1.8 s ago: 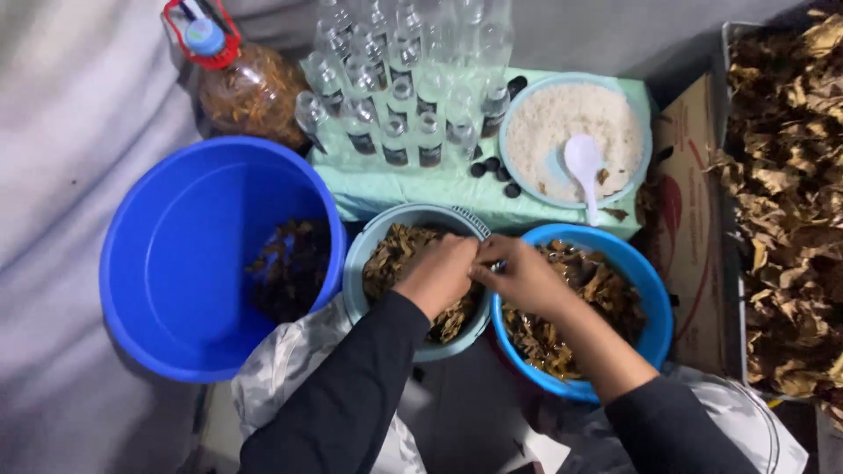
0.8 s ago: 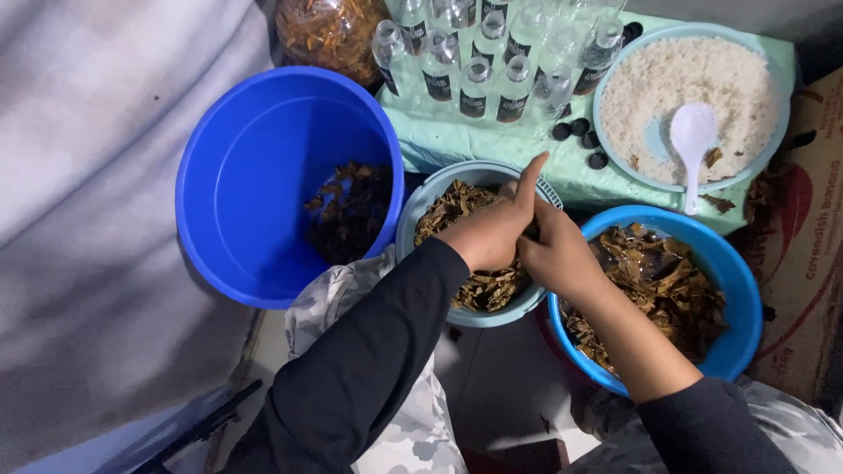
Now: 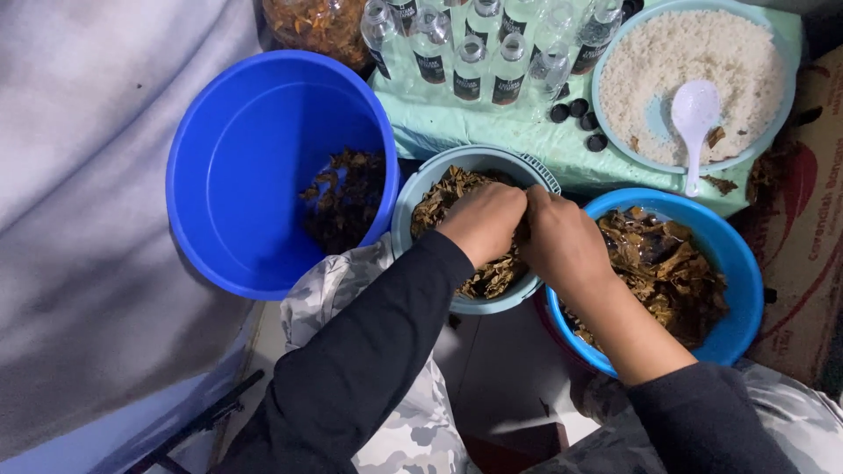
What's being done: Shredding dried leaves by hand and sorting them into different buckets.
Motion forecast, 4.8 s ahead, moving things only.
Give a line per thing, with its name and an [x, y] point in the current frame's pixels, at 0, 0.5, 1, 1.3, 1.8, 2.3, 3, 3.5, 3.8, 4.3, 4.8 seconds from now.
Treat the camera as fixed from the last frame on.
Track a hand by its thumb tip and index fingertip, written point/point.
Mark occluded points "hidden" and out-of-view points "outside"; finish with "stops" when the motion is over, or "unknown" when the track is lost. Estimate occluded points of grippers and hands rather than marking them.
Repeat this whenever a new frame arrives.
bunch of dried brown leaves: [523, 229] [531, 235] [540, 241] [541, 233] [541, 220] [539, 226] [536, 234] [537, 228] [533, 230] [537, 227] [540, 224]
left hand: [509, 214]/[508, 222] [528, 211]/[529, 206] [527, 206]/[522, 214] [530, 208]/[523, 212] [522, 196]/[520, 204] [533, 206]/[533, 200] [523, 203]/[513, 221] [522, 198]/[518, 206] [523, 198]/[520, 205] [538, 184]/[534, 192] [523, 187]/[521, 199]
right hand: [527, 232]/[533, 205] [541, 223]/[542, 219] [550, 216]/[549, 204] [549, 214]/[548, 221] [549, 210]/[547, 199] [547, 213]/[549, 211] [538, 220]/[547, 209] [541, 209]/[551, 201] [544, 209]/[546, 202] [546, 211]/[550, 215] [544, 204]/[550, 197]

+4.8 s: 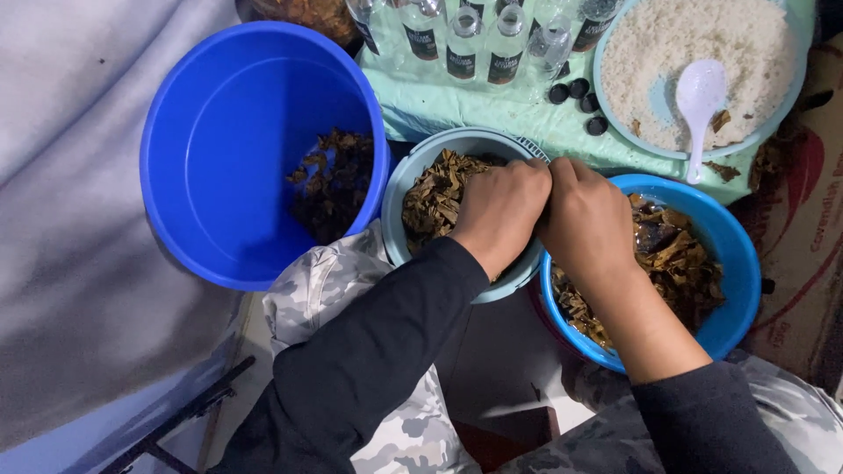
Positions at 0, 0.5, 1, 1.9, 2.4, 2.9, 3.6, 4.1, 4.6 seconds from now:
bunch of dried brown leaves: [544, 216] [542, 220] [536, 223] [558, 198] [562, 191] [516, 204] [525, 180] [507, 174] [488, 169]
left hand: [526, 176]/[524, 189] [528, 174]/[523, 190] [526, 177]/[521, 196] [536, 175]/[531, 178] [531, 186]/[538, 184] [490, 178]/[505, 178] [489, 200]/[499, 179] [478, 147]/[470, 138] [465, 152]/[468, 147]
right hand: [548, 194]/[555, 187] [545, 204]/[549, 193] [545, 211]/[550, 189] [527, 177]/[531, 184] [543, 185]/[558, 210] [527, 218]/[531, 181] [540, 197]/[542, 174] [500, 162]/[517, 160] [488, 191]/[492, 175]

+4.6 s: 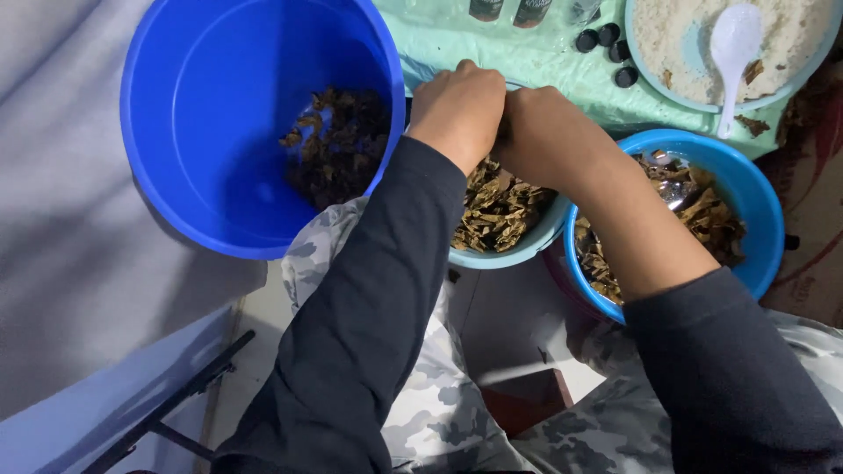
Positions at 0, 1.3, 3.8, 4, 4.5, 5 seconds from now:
bunch of dried brown leaves: [503, 133] [560, 163] hidden hidden hidden hidden
left hand: [478, 115]/[481, 110] [542, 155]/[555, 124] outside outside outside outside
right hand: [504, 156]/[507, 139] [570, 167]/[567, 154] outside outside unknown

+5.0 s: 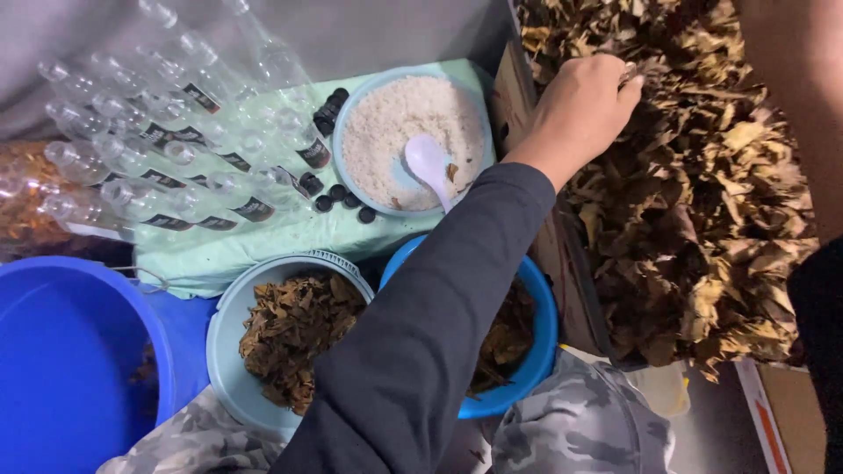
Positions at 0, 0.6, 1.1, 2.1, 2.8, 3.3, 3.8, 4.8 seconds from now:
bunch of dried brown leaves: [627, 74] [641, 72] [632, 60] [650, 79] [698, 78] [722, 86] [734, 81] [316, 320]
left hand: [635, 78]/[611, 98] [632, 99]/[618, 84] [640, 82]/[614, 80] [678, 109]/[635, 82] [685, 98]/[670, 93] [698, 111]/[694, 83] [710, 117]/[704, 65] [295, 319]/[284, 340]
right hand: outside/[758, 0] [660, 104]/[658, 96] [728, 55]/[744, 30] [768, 41]/[770, 32] [761, 82]/[753, 75] outside [815, 59]/[814, 60] [316, 334]/[302, 330]

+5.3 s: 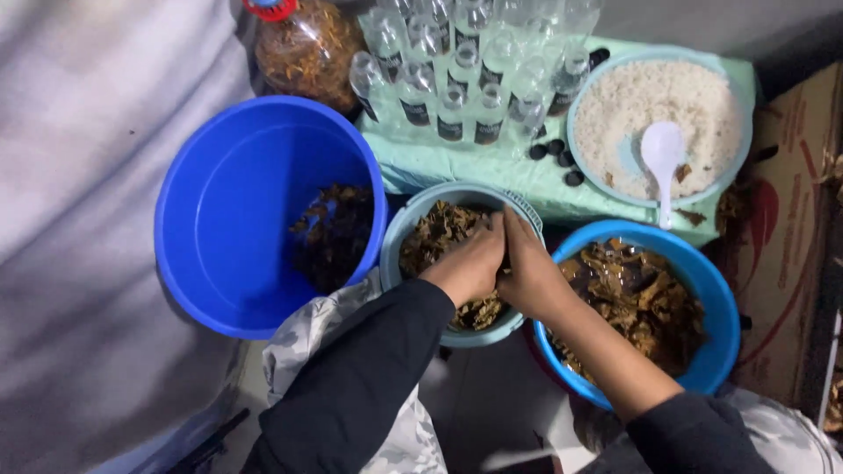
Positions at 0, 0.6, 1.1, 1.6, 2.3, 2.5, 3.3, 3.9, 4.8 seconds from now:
bunch of dried brown leaves: [504, 258] [503, 238] [513, 228] [515, 225] [507, 220] [514, 228] [515, 228] [514, 243] [513, 240]
left hand: [487, 254]/[494, 219] [483, 225]/[494, 215] [497, 224]/[507, 220] [506, 208]/[507, 212] [498, 203]/[503, 202] [502, 212]/[502, 218] [507, 211]/[507, 216] [505, 219]/[508, 220] [504, 218]/[513, 213]
right hand: [507, 270]/[504, 199] [506, 245]/[502, 227] [518, 239]/[519, 241] [507, 222]/[504, 201] [485, 227]/[491, 196] [494, 223]/[498, 207] [484, 222]/[496, 203] [496, 240]/[494, 213] [486, 226]/[502, 195]

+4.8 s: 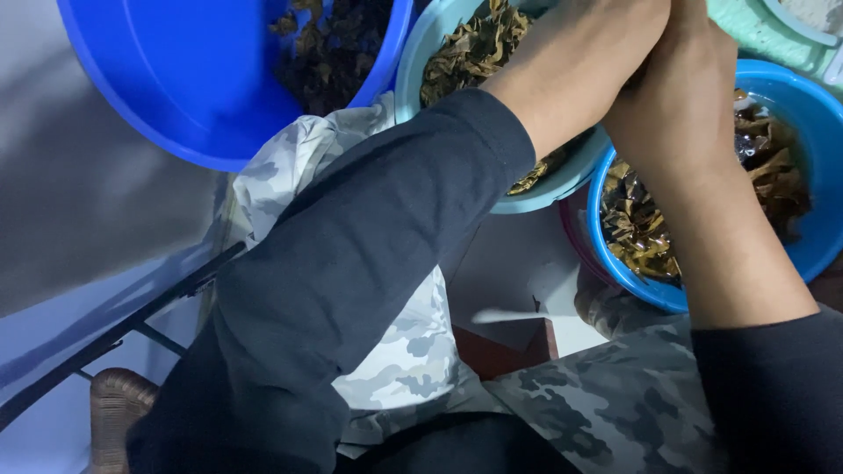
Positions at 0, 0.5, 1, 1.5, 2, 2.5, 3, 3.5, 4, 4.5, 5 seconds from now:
bunch of dried brown leaves: [636, 76] [639, 77] [641, 43] [598, 95] [602, 72] [591, 97] [585, 84] [581, 56] [555, 71] [528, 78] [563, 71]
left hand: [629, 39]/[651, 30] [642, 32]/[632, 39] [601, 51]/[625, 4] [600, 50]/[588, 55] [576, 72]/[603, 25] [579, 63]/[563, 87] [567, 74]/[580, 41] [553, 48]/[585, 15] [539, 42]/[532, 42] [485, 84]/[490, 62] [530, 49]/[551, 1]
right hand: [595, 49]/outside [618, 53]/[635, 31] [604, 72]/[640, 7] [606, 93]/[609, 94] [600, 94]/[619, 38] [610, 76]/[601, 81] [594, 95]/[604, 31] [587, 55]/[594, 51] [564, 77]/[558, 58] [523, 94]/[527, 84] [571, 95]/[571, 69]

